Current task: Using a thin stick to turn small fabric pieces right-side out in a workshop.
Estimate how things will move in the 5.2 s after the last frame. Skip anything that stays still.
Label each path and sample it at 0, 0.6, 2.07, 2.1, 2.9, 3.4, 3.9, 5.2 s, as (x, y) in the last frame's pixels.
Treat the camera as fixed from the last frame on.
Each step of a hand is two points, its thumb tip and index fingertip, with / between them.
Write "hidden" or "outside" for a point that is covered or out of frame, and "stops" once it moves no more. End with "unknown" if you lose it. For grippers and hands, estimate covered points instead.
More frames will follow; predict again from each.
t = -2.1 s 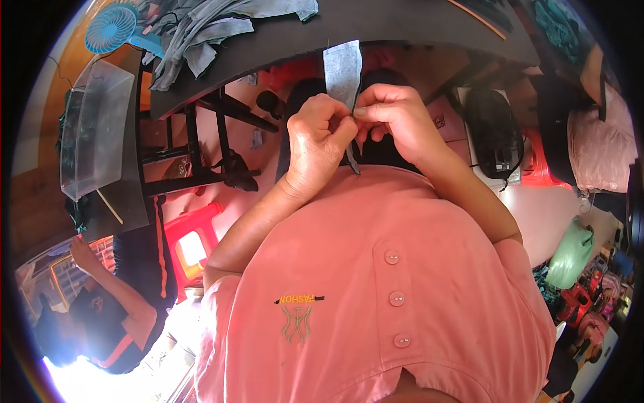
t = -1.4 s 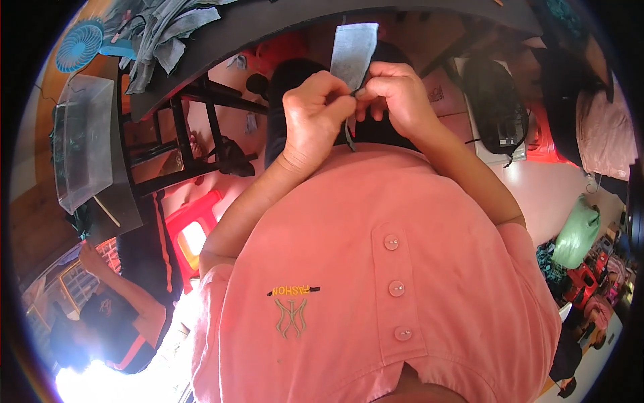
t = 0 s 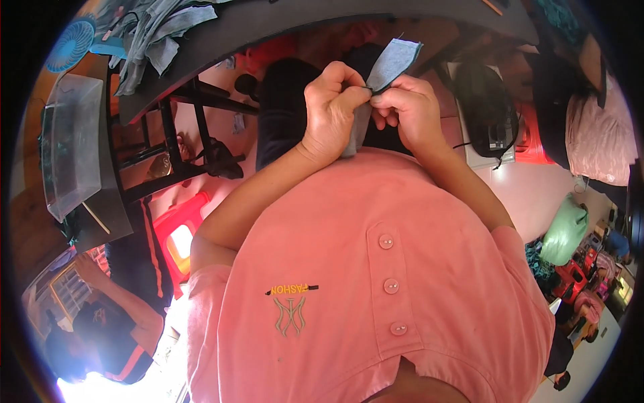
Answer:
grey and dark green fabric strip: (376, 85) (384, 73) (347, 80) (347, 83) (356, 96) (357, 108) (358, 106) (363, 106)
left hand: (367, 95)/(364, 89) (370, 88)/(378, 84) (346, 90)/(354, 84) (344, 89)/(351, 82) (351, 91)/(364, 85) (352, 103)/(359, 95) (353, 105)/(362, 95) (356, 106)/(368, 99)
right hand: (377, 98)/(383, 106) (386, 86)/(390, 92) (359, 92)/(360, 89) (359, 89)/(361, 87) (371, 100)/(374, 100) (376, 112)/(377, 113) (372, 117)/(375, 114) (381, 107)/(382, 107)

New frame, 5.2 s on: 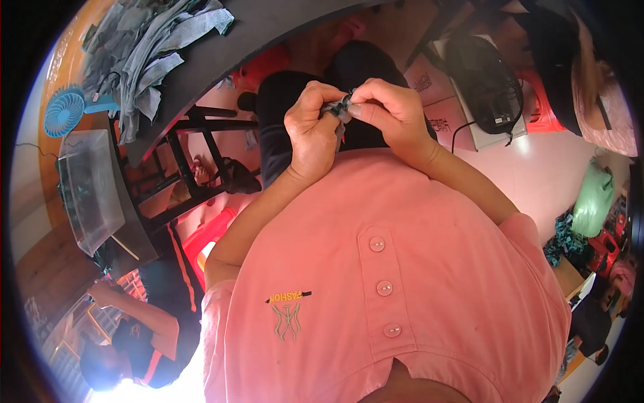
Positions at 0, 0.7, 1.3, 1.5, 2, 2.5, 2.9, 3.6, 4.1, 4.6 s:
grey and dark green fabric strip: (340, 109) (346, 111) (355, 118) (355, 122) (337, 109) (348, 116) (350, 117) (358, 121) (356, 118) (348, 111)
left hand: (336, 110)/(344, 101) (342, 111)/(357, 100) (347, 121)/(365, 106) (345, 120)/(363, 108) (331, 109)/(338, 99) (344, 113)/(348, 101) (346, 114)/(349, 104) (349, 124)/(364, 104) (352, 120)/(364, 108) (347, 111)/(357, 95)
right hand: (356, 107)/(358, 106) (361, 112)/(364, 109) (366, 124)/(372, 123) (363, 130)/(368, 127) (365, 102)/(362, 100) (365, 101)/(363, 100) (368, 108)/(366, 107) (379, 118)/(380, 119) (375, 111)/(379, 112) (366, 104)/(365, 99)

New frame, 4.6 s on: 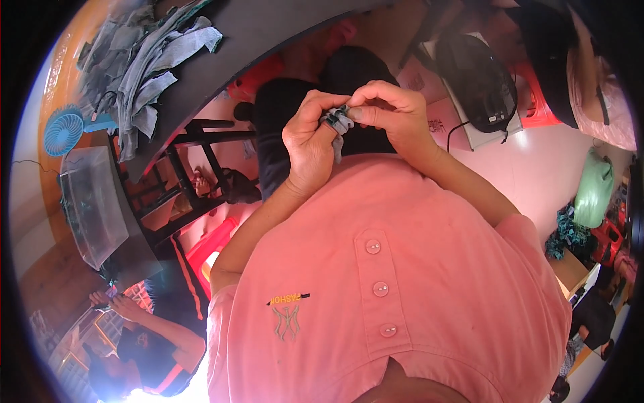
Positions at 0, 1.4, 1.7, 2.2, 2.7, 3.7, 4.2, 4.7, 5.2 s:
grey and dark green fabric strip: (339, 120) (344, 86) (338, 90) (348, 115) (360, 102) (313, 90) (330, 104) (330, 109) (336, 115)
left hand: (338, 120)/(347, 103) (340, 92)/(345, 76) (335, 91)/(336, 78) (336, 105)/(333, 100) (355, 103)/(361, 108) (294, 89)/(352, 124) (307, 103)/(353, 142) (306, 104)/(358, 153) (311, 104)/(362, 160)
right hand: (356, 112)/(354, 107) (357, 92)/(344, 74) (350, 97)/(340, 77) (348, 95)/(340, 83) (355, 85)/(355, 88) (391, 230)/(364, 242) (350, 100)/(339, 94) (372, 101)/(372, 95) (375, 105)/(367, 99)

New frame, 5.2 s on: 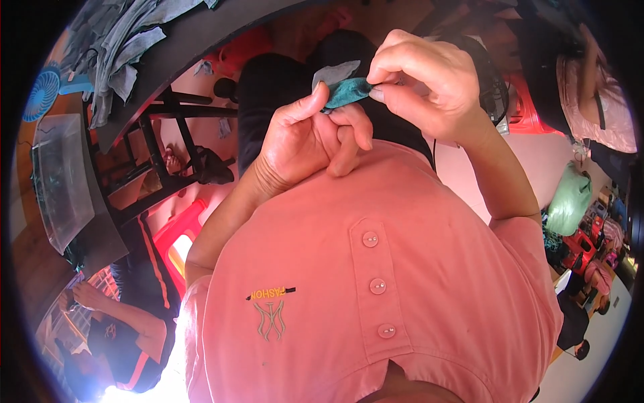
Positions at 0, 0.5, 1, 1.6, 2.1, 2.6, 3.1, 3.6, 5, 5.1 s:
grey and dark green fabric strip: (342, 89) (346, 90) (350, 95) (350, 96) (355, 102) (320, 88) (333, 108) (318, 100) (332, 115) (328, 119)
left hand: (314, 75)/(363, 141) (314, 73)/(362, 130) (319, 76)/(361, 129) (324, 76)/(362, 137) (337, 83)/(355, 149) (317, 86)/(337, 116) (337, 136)/(346, 143) (297, 97)/(320, 104) (321, 106)/(332, 96) (318, 105)/(340, 95)
right hand: (386, 84)/(382, 76) (391, 87)/(385, 83) (393, 94)/(390, 88) (388, 93)/(382, 89) (394, 110)/(399, 101) (375, 89)/(379, 112) (366, 100)/(374, 117) (344, 94)/(366, 126) (334, 84)/(332, 131) (328, 99)/(325, 134)

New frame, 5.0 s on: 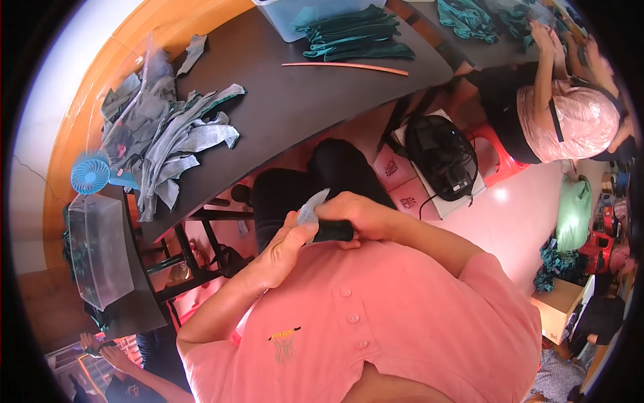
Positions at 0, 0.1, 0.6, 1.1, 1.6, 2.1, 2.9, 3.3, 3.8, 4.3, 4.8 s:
grey and dark green fabric strip: (322, 225) (319, 229) (297, 218) (298, 215) (315, 225) (310, 229) (330, 211) (321, 189) (321, 195) (334, 199) (327, 197)
left hand: (312, 221)/(322, 208) (309, 222)/(326, 208) (283, 220)/(291, 196) (292, 223)/(310, 210) (317, 257)/(330, 232) (325, 256)/(319, 250) (314, 223)/(311, 212) (321, 198)/(317, 193) (304, 197)/(303, 191) (331, 204)/(335, 209) (317, 197)/(321, 200)
right hand: (320, 203)/(324, 235) (317, 215)/(319, 238) (317, 204)/(330, 227) (316, 210)/(328, 225) (343, 215)/(354, 217) (327, 207)/(312, 200) (346, 201)/(335, 203) (344, 199)/(350, 200) (330, 209)/(336, 210) (338, 204)/(340, 206) (338, 199)/(346, 194)

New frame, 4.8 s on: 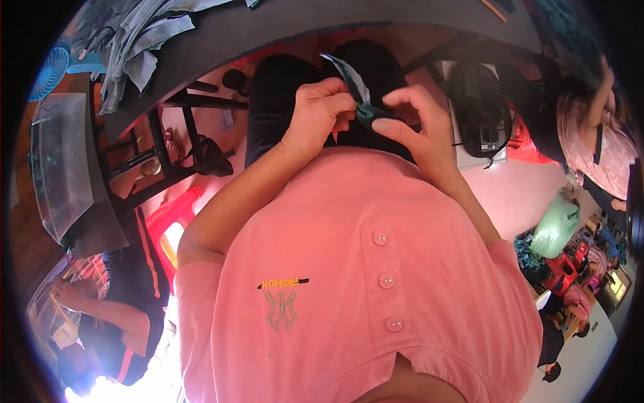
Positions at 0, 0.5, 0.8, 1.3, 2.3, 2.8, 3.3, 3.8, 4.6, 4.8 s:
grey and dark green fabric strip: (363, 105) (366, 98) (354, 89) (331, 97) (362, 97) (367, 98) (362, 105) (361, 110) (361, 103) (356, 106)
left hand: (347, 101)/(351, 106) (361, 109)/(360, 104) (345, 89)/(345, 85) (322, 95)/(327, 87) (352, 106)/(360, 92) (350, 105)/(364, 97) (344, 112)/(360, 102) (346, 114)/(367, 104) (342, 109)/(362, 100) (340, 110)/(361, 103)
right hand: (381, 113)/(391, 110) (376, 112)/(377, 118) (353, 116)/(366, 122) (334, 143)/(354, 143) (372, 118)/(376, 119) (379, 109)/(382, 108) (369, 122)/(375, 119) (369, 129)/(373, 126) (363, 121)/(371, 123) (360, 129)/(367, 127)

